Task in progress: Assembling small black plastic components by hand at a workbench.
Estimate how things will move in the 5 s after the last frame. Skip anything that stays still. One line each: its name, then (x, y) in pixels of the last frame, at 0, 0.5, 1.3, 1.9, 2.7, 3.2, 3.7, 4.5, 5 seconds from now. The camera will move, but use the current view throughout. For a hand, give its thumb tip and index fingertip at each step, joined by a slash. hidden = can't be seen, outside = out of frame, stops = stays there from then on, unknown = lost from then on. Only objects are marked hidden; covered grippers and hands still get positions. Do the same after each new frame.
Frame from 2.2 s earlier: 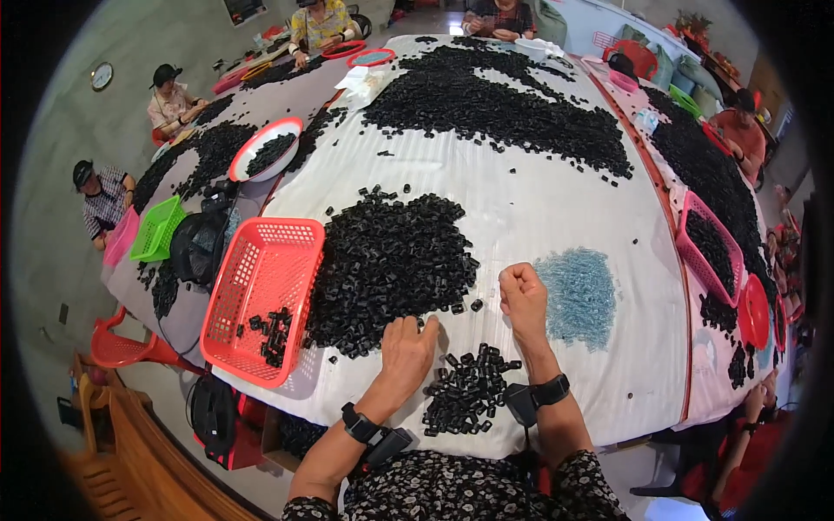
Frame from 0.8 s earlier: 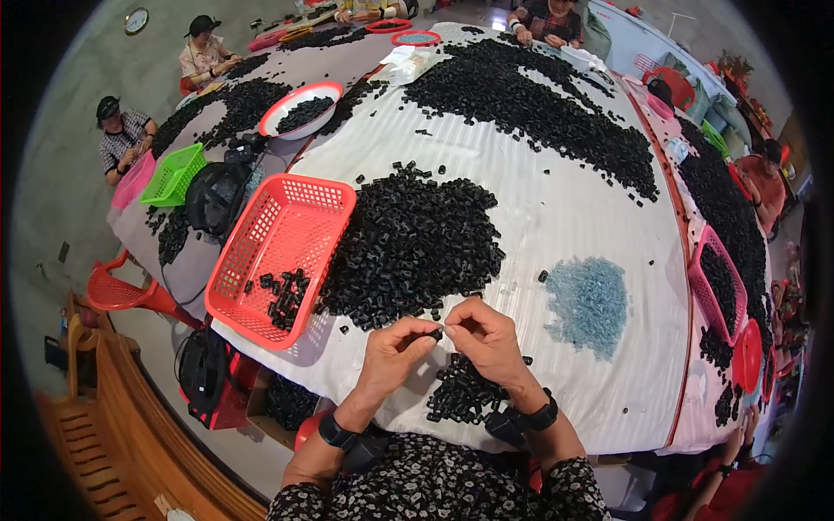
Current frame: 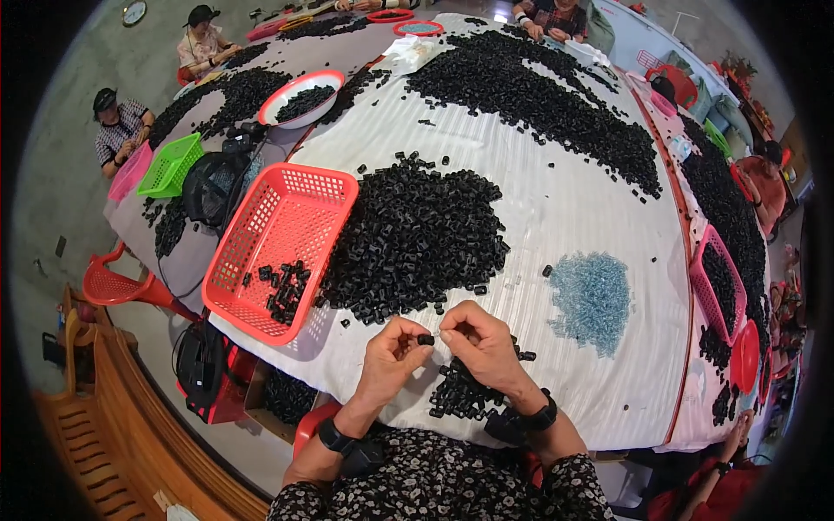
small black plastic cap: (425, 340) (417, 341) (424, 354) (403, 375) (388, 421) (392, 401) (410, 390) (416, 338) (416, 335)
left hand: (430, 347)/(424, 338) (417, 344)/(419, 330) (422, 360)/(423, 351) (402, 377)/(406, 371) (385, 418)/(396, 411) (389, 401)/(397, 396) (405, 389)/(412, 387) (410, 341)/(414, 335) (411, 342)/(412, 335)
right hand: (445, 333)/(446, 330) (436, 341)/(436, 336) (434, 350)/(436, 345) (412, 379)/(417, 372) (365, 333)/(364, 326) (346, 337)/(347, 331) (408, 360)/(394, 352) (437, 326)/(427, 319) (431, 334)/(428, 325)

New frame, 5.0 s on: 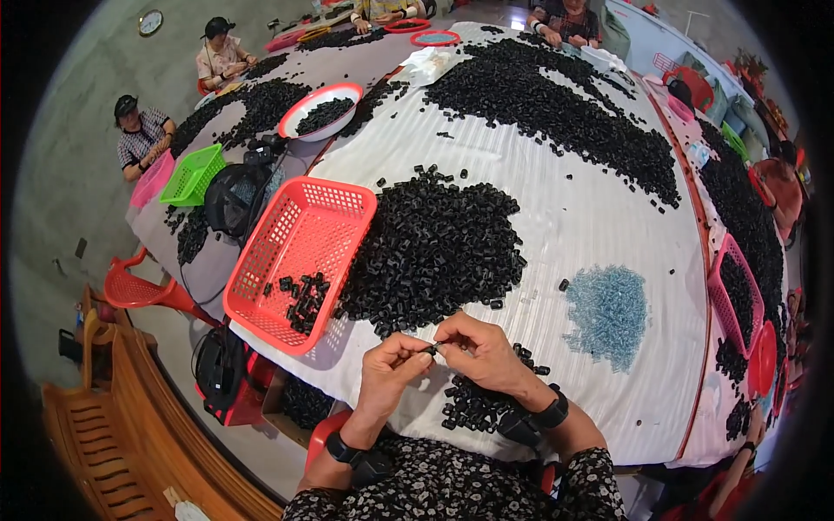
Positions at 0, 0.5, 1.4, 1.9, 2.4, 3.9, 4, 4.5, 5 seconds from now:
small black plastic cap: (564, 284) (564, 284) (564, 284) (564, 284) hidden (463, 351) (461, 354) (449, 347) (454, 361)
left hand: (425, 355)/(426, 348) (426, 357)/(427, 354) (431, 347)/(431, 351) (293, 303)/(291, 292) (285, 305)/(275, 295) (452, 346)/(455, 341) (454, 348)/(454, 347) (444, 351)/(445, 344) (447, 363)/(453, 354)
right hand: (445, 348)/(442, 339) (441, 360)/(433, 345) (434, 360)/(432, 343) (528, 304)/(525, 295) (553, 291)/(553, 278) (469, 360)/(465, 345) (467, 362)/(462, 349) (477, 343)/(477, 338) (469, 357)/(467, 353)

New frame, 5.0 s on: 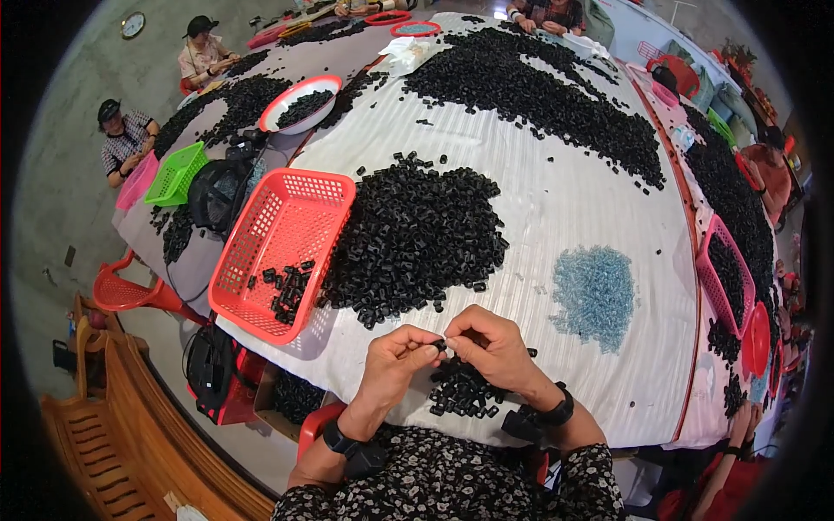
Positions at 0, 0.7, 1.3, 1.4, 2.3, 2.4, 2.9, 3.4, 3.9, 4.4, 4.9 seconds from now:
small black plastic cap: (439, 345) (433, 366) (429, 374) (431, 378) (424, 364) stops
left hand: (432, 347)/(437, 338) (429, 370)/(432, 363) (422, 372)/(426, 368) (423, 375)/(427, 372) (416, 363)/(422, 358) stops
right hand: (453, 340)/(451, 336) (441, 369)/(447, 365) (438, 377)/(445, 373) (440, 381)/(450, 374) (486, 301)/(485, 290) (492, 298)/(493, 287) (507, 297)/(506, 290) (509, 297)/(514, 291) (493, 286)/(495, 279) (473, 295)/(476, 290) (470, 299)/(468, 295)

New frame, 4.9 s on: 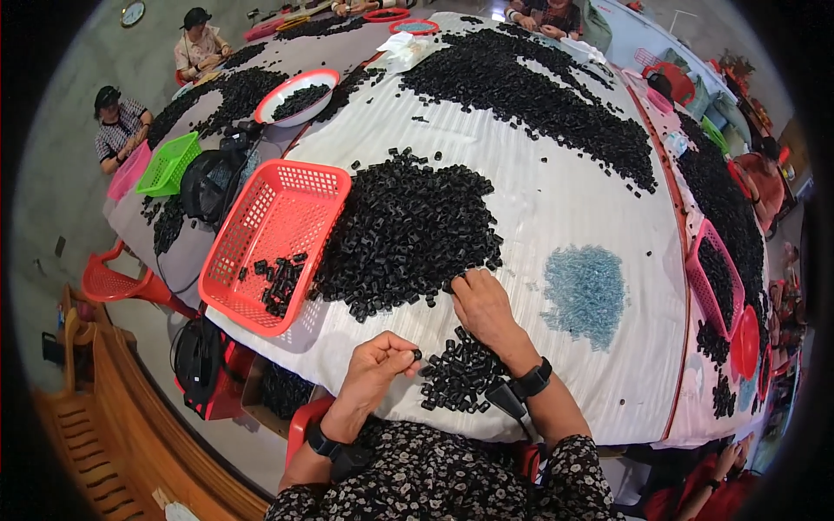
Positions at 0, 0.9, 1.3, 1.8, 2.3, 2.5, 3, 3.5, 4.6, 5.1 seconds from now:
right hand: (463, 295)/(461, 290) (453, 301)/(453, 296) (457, 302)/(457, 294) (423, 336)/(424, 331) (432, 344)/(423, 334) (435, 338)/(425, 329) (433, 341)/(429, 336) (429, 352)/(425, 325) (439, 335)/(438, 309) (438, 342)/(437, 318)

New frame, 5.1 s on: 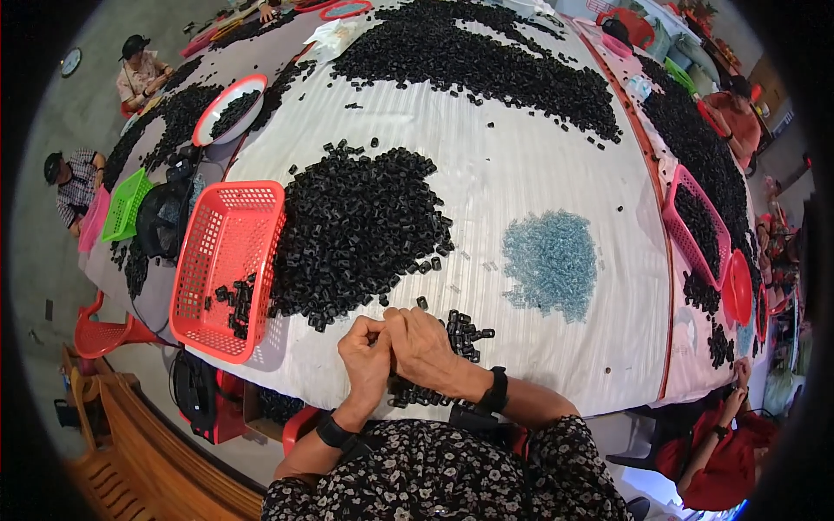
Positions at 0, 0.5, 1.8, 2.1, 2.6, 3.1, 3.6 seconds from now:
small black plastic cap: (422, 302) (422, 302) (422, 302) (422, 302) (422, 302) (414, 305) (403, 308)
left hand: (389, 327)/(388, 332) (383, 324)/(382, 323) (391, 333)/(386, 344) (392, 328)/(387, 332) (223, 320)/(219, 314) (412, 321)/(432, 304) (398, 309)/(403, 300)
right hand: (399, 340)/(393, 317) (397, 321)/(389, 316) (399, 342)/(389, 329) (392, 340)/(394, 326) (459, 287)/(453, 279) (445, 276)/(451, 272) (442, 293)/(441, 288)

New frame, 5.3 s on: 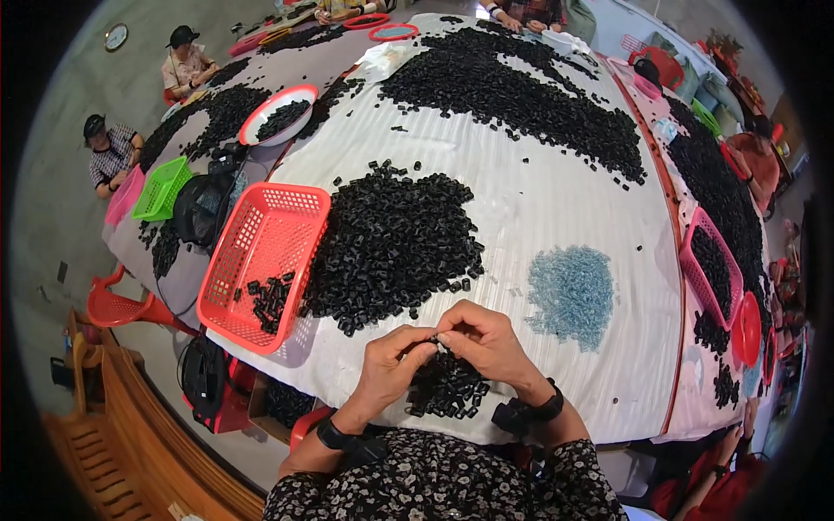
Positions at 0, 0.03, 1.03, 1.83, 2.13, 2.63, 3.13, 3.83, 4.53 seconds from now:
small black plastic cap: (433, 339) (433, 340) (427, 344) (399, 339) (388, 338) (391, 338) (393, 339) (397, 338) (407, 342)
left hand: (431, 346)/(432, 334) (431, 346)/(432, 334) (424, 347)/(428, 340) (394, 342)/(401, 336) (382, 339)/(388, 335) (385, 339)/(391, 335) (387, 339)/(392, 335) (390, 338)/(397, 335) (401, 343)/(406, 338)
right hand: (445, 334)/(443, 332) (445, 336)/(443, 333) (436, 341)/(438, 342) (486, 284)/(481, 268) (466, 300)/(463, 292) (482, 293)/(483, 288) (500, 286)/(498, 276) (482, 289)/(485, 281) (437, 324)/(437, 321)

